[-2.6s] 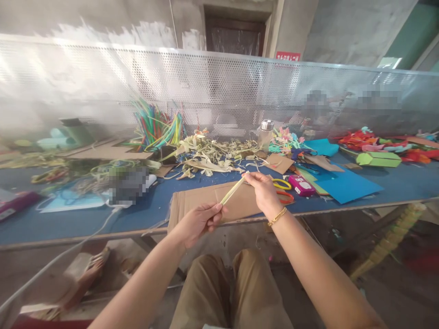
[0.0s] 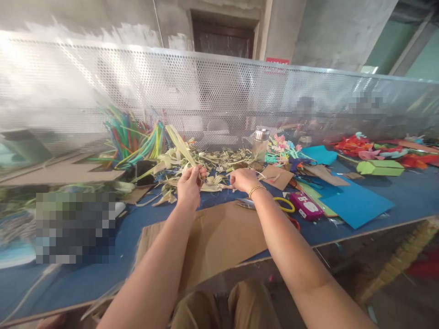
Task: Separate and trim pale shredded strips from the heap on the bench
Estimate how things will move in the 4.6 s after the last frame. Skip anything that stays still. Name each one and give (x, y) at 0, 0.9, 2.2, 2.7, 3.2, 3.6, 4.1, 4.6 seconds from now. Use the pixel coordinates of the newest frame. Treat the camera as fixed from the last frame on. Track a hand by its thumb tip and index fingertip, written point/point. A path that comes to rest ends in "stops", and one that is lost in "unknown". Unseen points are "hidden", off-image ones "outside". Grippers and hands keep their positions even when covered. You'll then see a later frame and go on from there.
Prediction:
pale green folded leaf strip: (184, 151) (196, 150) (191, 152) (154, 155) (182, 146) (219, 157) (200, 155) (198, 155)
left hand: (200, 166)/(200, 167) (210, 168)/(212, 167) (200, 167)/(201, 166) (172, 162)/(175, 164) (195, 166)/(196, 166) (221, 178)/(224, 178) (205, 172)/(208, 171) (204, 174)/(206, 173)
right hand: (233, 187)/(231, 185) (225, 162)/(226, 166) (247, 151)/(251, 157) (277, 147)/(274, 154) (247, 149)/(250, 155) (237, 150)/(239, 154) (266, 146)/(269, 151) (252, 156)/(256, 153)

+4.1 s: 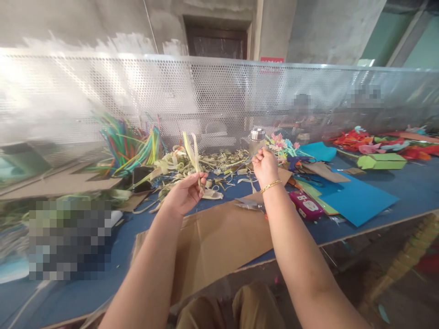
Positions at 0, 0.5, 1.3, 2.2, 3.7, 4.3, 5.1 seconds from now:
pale green folded leaf strip: (194, 159) (193, 159) (204, 162) (221, 185) (198, 155) stops
left hand: (200, 176)/(203, 175) (199, 178)/(202, 176) (206, 181)/(207, 182) (211, 191)/(212, 193) (200, 176)/(200, 176) stops
right hand: (262, 145)/(264, 151) (248, 157)/(252, 154) (211, 182)/(213, 183) (221, 177)/(222, 178) (206, 177)/(206, 184) (204, 176)/(197, 172) (205, 173)/(201, 170)

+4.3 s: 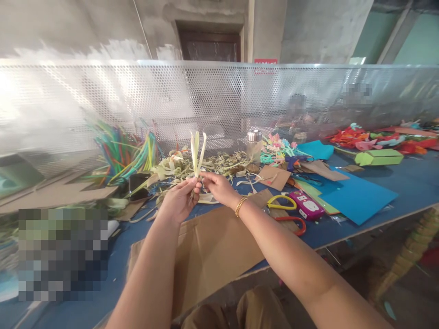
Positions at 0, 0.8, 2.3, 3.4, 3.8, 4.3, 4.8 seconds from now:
pale green folded leaf strip: (197, 160) (195, 159) (201, 162) (208, 187) (221, 183) (189, 155) (197, 158)
left hand: (197, 181)/(198, 181) (196, 180)/(198, 178) (198, 181)/(199, 182) (210, 196)/(212, 197) (203, 190)/(202, 191) (191, 180)/(190, 179) (194, 181)/(196, 180)
right hand: (202, 181)/(195, 176) (203, 178)/(199, 174) (201, 184)/(205, 191) (213, 178)/(214, 183) (230, 171)/(233, 174) (231, 168)/(231, 167) (203, 181)/(196, 177)

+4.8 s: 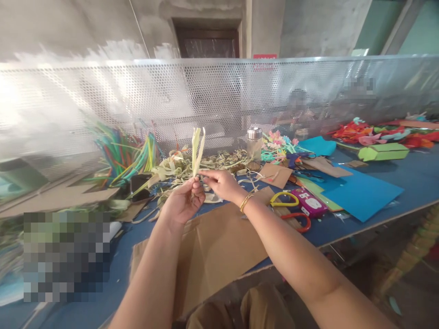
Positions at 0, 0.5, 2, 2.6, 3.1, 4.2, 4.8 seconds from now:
pale green folded leaf strip: (196, 157) (198, 161) (209, 168) (217, 171) (212, 174) (215, 187) (219, 192)
left hand: (194, 181)/(196, 180) (197, 179)/(197, 182) (200, 183)/(203, 186) (204, 183)/(205, 182) (210, 187)/(207, 190) (220, 201)/(215, 197) (219, 194)/(213, 196)
right hand: (204, 180)/(197, 176) (203, 183)/(207, 189) (202, 182)/(204, 188) (208, 176)/(212, 181) (205, 180)/(214, 183) (222, 192)/(217, 195) (220, 183)/(218, 181)

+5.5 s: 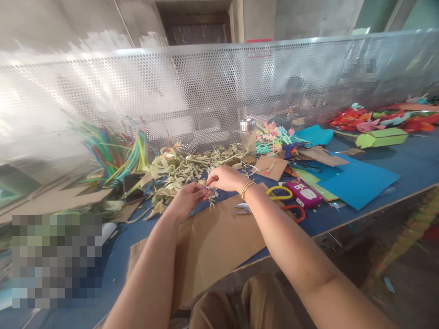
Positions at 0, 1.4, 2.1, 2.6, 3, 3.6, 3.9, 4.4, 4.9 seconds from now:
left hand: (211, 191)/(206, 191) (211, 192)/(207, 192) (210, 194)/(203, 192) (212, 192)/(205, 189) (213, 190)/(205, 188) (209, 186)/(206, 179) (209, 186)/(204, 177) (208, 186)/(203, 182) (208, 190)/(201, 188)
right hand: (211, 188)/(208, 186) (210, 188)/(208, 188) (211, 193)/(210, 192) (214, 192)/(211, 190) (214, 191)/(213, 191) (211, 188)/(211, 187) (212, 188)/(211, 188) (219, 186)/(220, 187) (225, 189)/(224, 189)

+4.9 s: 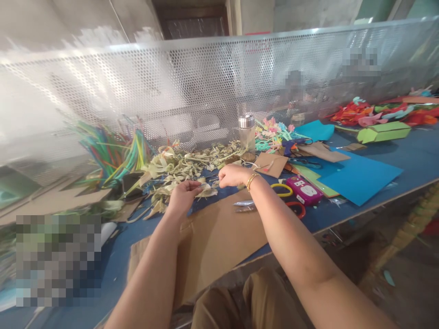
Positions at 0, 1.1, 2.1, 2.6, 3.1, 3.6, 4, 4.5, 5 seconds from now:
left hand: (207, 188)/(200, 186) (205, 183)/(202, 188) (213, 186)/(209, 190) (212, 184)/(207, 187) (214, 190)/(204, 186) (214, 187)/(209, 190) (216, 189)/(210, 189) (215, 188)/(210, 186) (208, 185)/(205, 190)
right hand: (224, 187)/(223, 187) (221, 192)/(221, 191) (213, 183)/(203, 180) (212, 190)/(212, 190) (214, 187)/(217, 189) (213, 186)/(216, 189) (213, 187)/(217, 189) (213, 188)/(217, 190) (222, 182)/(223, 184)

